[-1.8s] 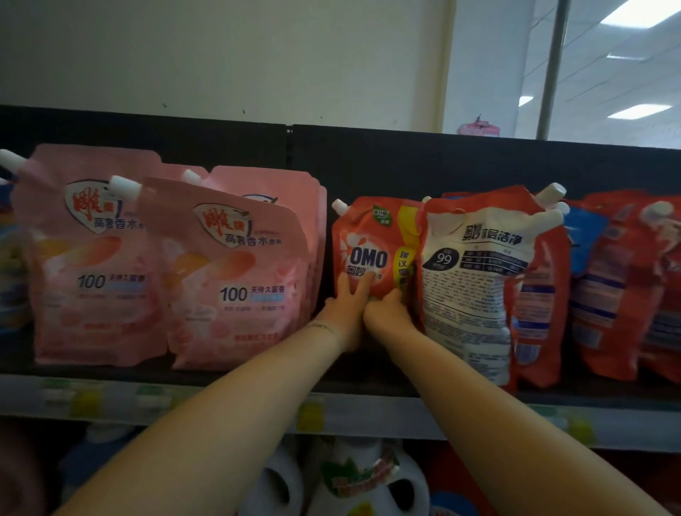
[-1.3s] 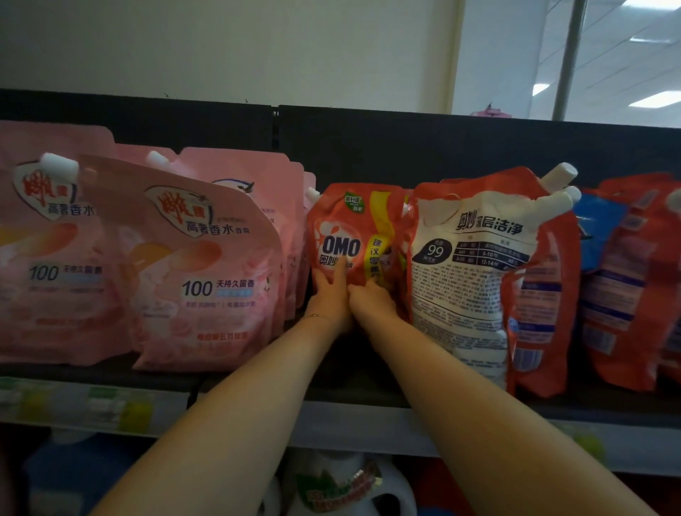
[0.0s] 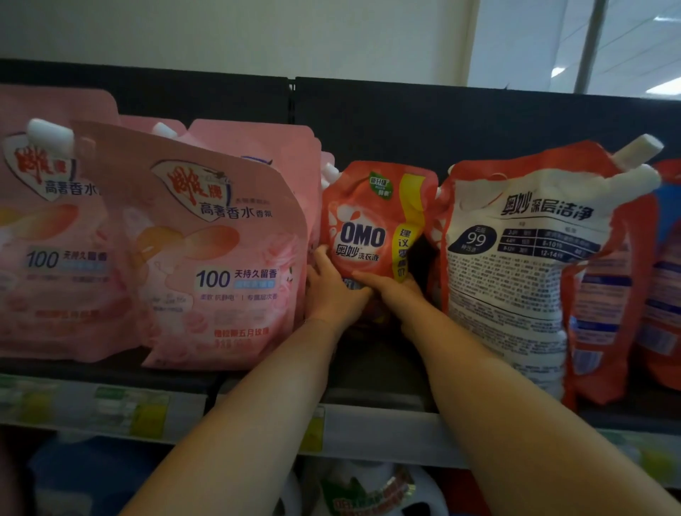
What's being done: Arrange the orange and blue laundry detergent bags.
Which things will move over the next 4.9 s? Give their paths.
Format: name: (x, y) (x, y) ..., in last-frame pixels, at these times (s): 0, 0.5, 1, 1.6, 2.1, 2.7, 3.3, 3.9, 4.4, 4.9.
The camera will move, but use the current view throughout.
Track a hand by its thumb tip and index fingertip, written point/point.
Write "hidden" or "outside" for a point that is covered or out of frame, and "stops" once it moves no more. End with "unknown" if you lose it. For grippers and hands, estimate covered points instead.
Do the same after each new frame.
orange OMO detergent pouch: (375, 240) (393, 240) (427, 273) (427, 273) hidden hidden hidden hidden hidden hidden
orange OMO detergent pouch: (511, 277) (511, 277) (510, 277) (411, 268) (400, 261) (389, 253) stops
orange OMO detergent pouch: hidden hidden hidden (479, 258) (479, 258) (479, 258) (487, 252) (486, 256) (518, 257) (511, 269)
red Diao 120 detergent pouch: (601, 282) (601, 282) (601, 282) (601, 282) (601, 282) (601, 282) (615, 257) (637, 257) (641, 261) (623, 264)
left hand: (374, 283)/(328, 245) (363, 277)/(354, 272) (556, 382)/(460, 266) (451, 341)/(383, 251) (389, 317)/(360, 237) (388, 332)/(377, 313) (485, 324)/(480, 311) (520, 284)/(450, 269) (533, 285)/(519, 249) (515, 292)/(497, 254)
right hand: (351, 273)/(385, 267) (367, 284)/(378, 255) (535, 312)/(567, 356) (423, 322)/(418, 347) (417, 332)/(423, 301) (407, 340)/(398, 315) (493, 322)/(486, 303) (526, 314)/(521, 304) (521, 320)/(515, 287) (521, 333)/(519, 311)

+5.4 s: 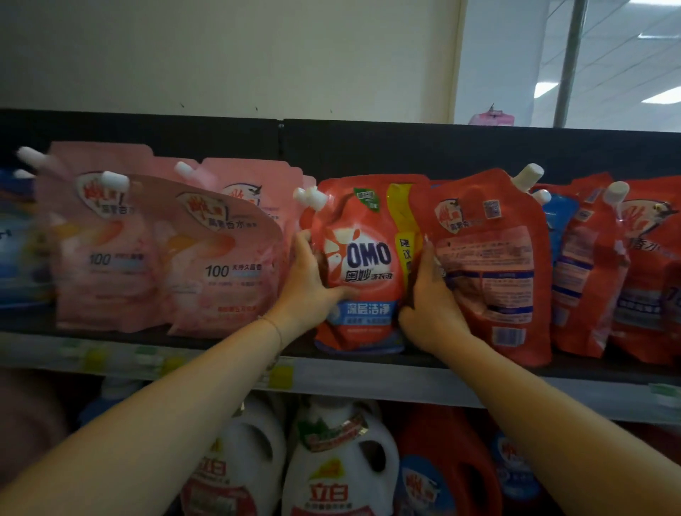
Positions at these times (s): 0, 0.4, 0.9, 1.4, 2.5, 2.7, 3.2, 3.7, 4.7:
orange OMO detergent pouch: (364, 266) (357, 263) (347, 259) (349, 260) stops
red Diao 120 detergent pouch: (487, 266) (487, 266) (487, 266) (487, 266) (480, 264) (457, 268) (456, 269) (457, 266) (446, 260)
blue Diao detergent pouch: hidden hidden hidden hidden (544, 249) (544, 249) (544, 249) (514, 260) (485, 240)
left hand: (360, 290)/(326, 237) (358, 301)/(353, 242) (358, 301)/(349, 245) (355, 292)/(347, 244) (558, 356)/(478, 266) (496, 326)/(435, 267) (494, 316)/(434, 281) (491, 315)/(442, 276) (469, 304)/(433, 268)
right hand: (400, 306)/(422, 237) (345, 314)/(355, 247) (335, 304)/(353, 245) (342, 300)/(351, 241) (506, 312)/(526, 321) (462, 307)/(468, 326) (494, 304)/(500, 308) (495, 289)/(514, 288) (471, 246)/(456, 266)

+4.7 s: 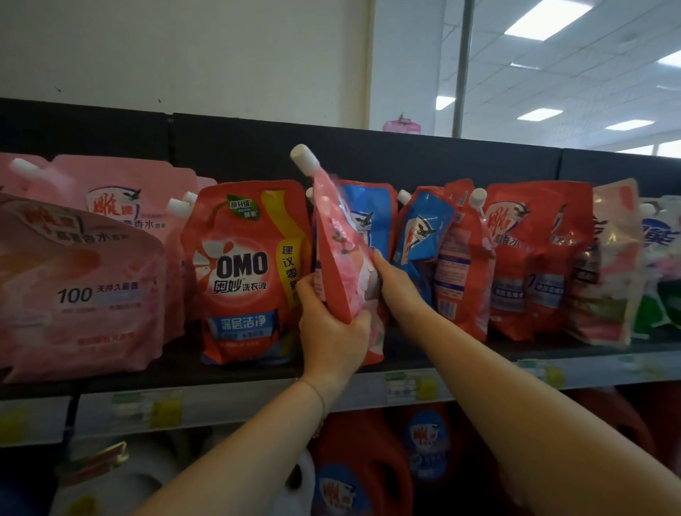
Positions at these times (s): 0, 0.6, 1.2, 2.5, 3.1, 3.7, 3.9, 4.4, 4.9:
red Diao 120 detergent pouch: (347, 264) (444, 268) (518, 265) (515, 266) (511, 265) (507, 266) (506, 265) (510, 261) (510, 261)
blue Diao detergent pouch: (421, 245) (421, 245) (421, 245) (449, 245) (403, 259) (390, 262) (382, 262) (402, 264) (389, 243)
left hand: (368, 306)/(333, 273) (455, 318)/(413, 270) (476, 289)/(463, 260) (424, 274)/(423, 282) (362, 281)/(358, 288) (359, 279)/(344, 291) (351, 280)/(340, 296) (386, 304)/(394, 310) (403, 297)/(356, 247)
right hand: (370, 248)/(358, 268) (479, 263)/(500, 265) (456, 272)/(456, 239) (442, 284)/(447, 266) (432, 290)/(433, 256) (437, 281)/(437, 278) (427, 282)/(434, 287) (406, 243)/(402, 255) (425, 217)/(414, 247)

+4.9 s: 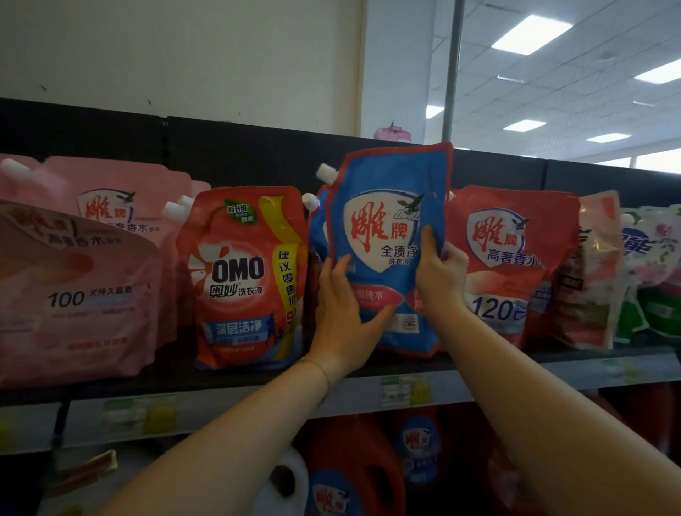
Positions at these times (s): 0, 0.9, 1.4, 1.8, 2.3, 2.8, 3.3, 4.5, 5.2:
red Diao 120 detergent pouch: (502, 266) (502, 266) (502, 266) (502, 266) (502, 266) (502, 266) (500, 273) (402, 270) (393, 270)
blue Diao detergent pouch: (388, 250) (363, 265) (352, 260) (349, 257) (350, 256) (372, 256) (366, 261) stops
red Diao 120 detergent pouch: (424, 238) (424, 238) (424, 238) (424, 238) (424, 238) hidden hidden (452, 274) (432, 262)
left hand: (399, 303)/(353, 253) (387, 333)/(372, 256) (360, 305)/(364, 252) (368, 319)/(371, 252) (382, 324)/(370, 254) (384, 314)/(371, 261) (472, 283)/(454, 269) (399, 269)/(359, 277) (384, 268)/(353, 280)
right hand: (420, 225)/(410, 253) (374, 326)/(381, 259) (375, 312)/(374, 260) (363, 329)/(375, 258) (372, 295)/(376, 259) (375, 292)/(372, 266) (495, 291)/(490, 284) (456, 298)/(464, 278) (411, 306)/(440, 241)

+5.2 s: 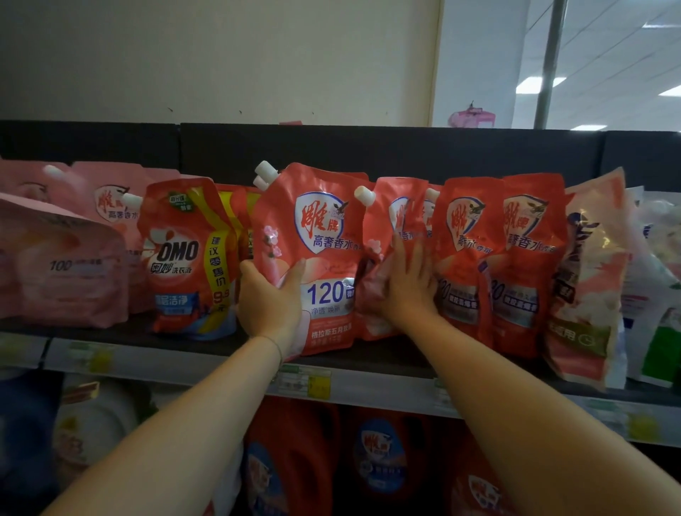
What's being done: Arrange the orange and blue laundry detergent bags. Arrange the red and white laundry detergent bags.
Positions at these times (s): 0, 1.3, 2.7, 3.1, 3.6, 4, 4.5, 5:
red Diao 120 detergent pouch: (311, 259) (316, 261) (361, 264) (364, 269) (419, 266) (417, 267) (405, 267) (407, 267)
red Diao 120 detergent pouch: (465, 261) (465, 261) (470, 272) (444, 271) (466, 300) (455, 311) (446, 305) (441, 303)
left hand: (301, 257)/(269, 266) (291, 254)/(260, 245) (323, 255)/(329, 269) (320, 256)/(331, 249) (378, 254)/(377, 261) (421, 286)/(360, 239) (403, 296)/(369, 241) (404, 290)/(363, 236)
right hand: (362, 301)/(399, 233) (392, 278)/(403, 286) (475, 278)/(470, 272) (426, 271)/(423, 266) (446, 268)/(441, 272) (442, 267)/(427, 275) (431, 286)/(422, 287) (447, 286)/(436, 286)

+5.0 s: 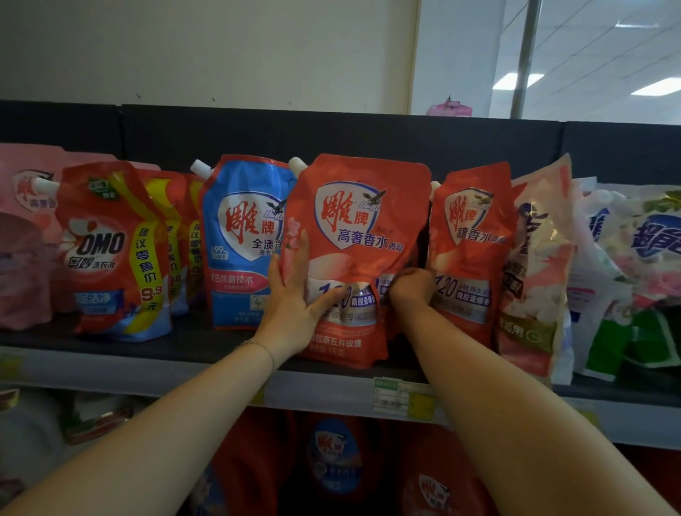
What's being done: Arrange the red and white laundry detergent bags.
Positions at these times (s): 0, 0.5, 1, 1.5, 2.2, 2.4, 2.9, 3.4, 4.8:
red Diao 120 detergent pouch: (349, 260) (353, 259) (360, 258) (381, 260) (375, 263) (376, 259) (386, 258) (374, 248) (374, 251)
left hand: (344, 284)/(302, 227) (345, 276)/(301, 227) (353, 270)/(301, 227) (364, 273)/(321, 235) (349, 268)/(316, 235) (357, 268)/(321, 235) (371, 358)/(380, 265) (359, 333)/(363, 260) (383, 329)/(389, 292)
right hand: (402, 280)/(392, 280) (400, 281)/(398, 293) (433, 281)/(438, 269) (426, 270)/(437, 259) (416, 295)/(402, 294) (445, 299)/(428, 301) (371, 354)/(383, 263) (359, 329)/(373, 250) (460, 280)/(494, 276)

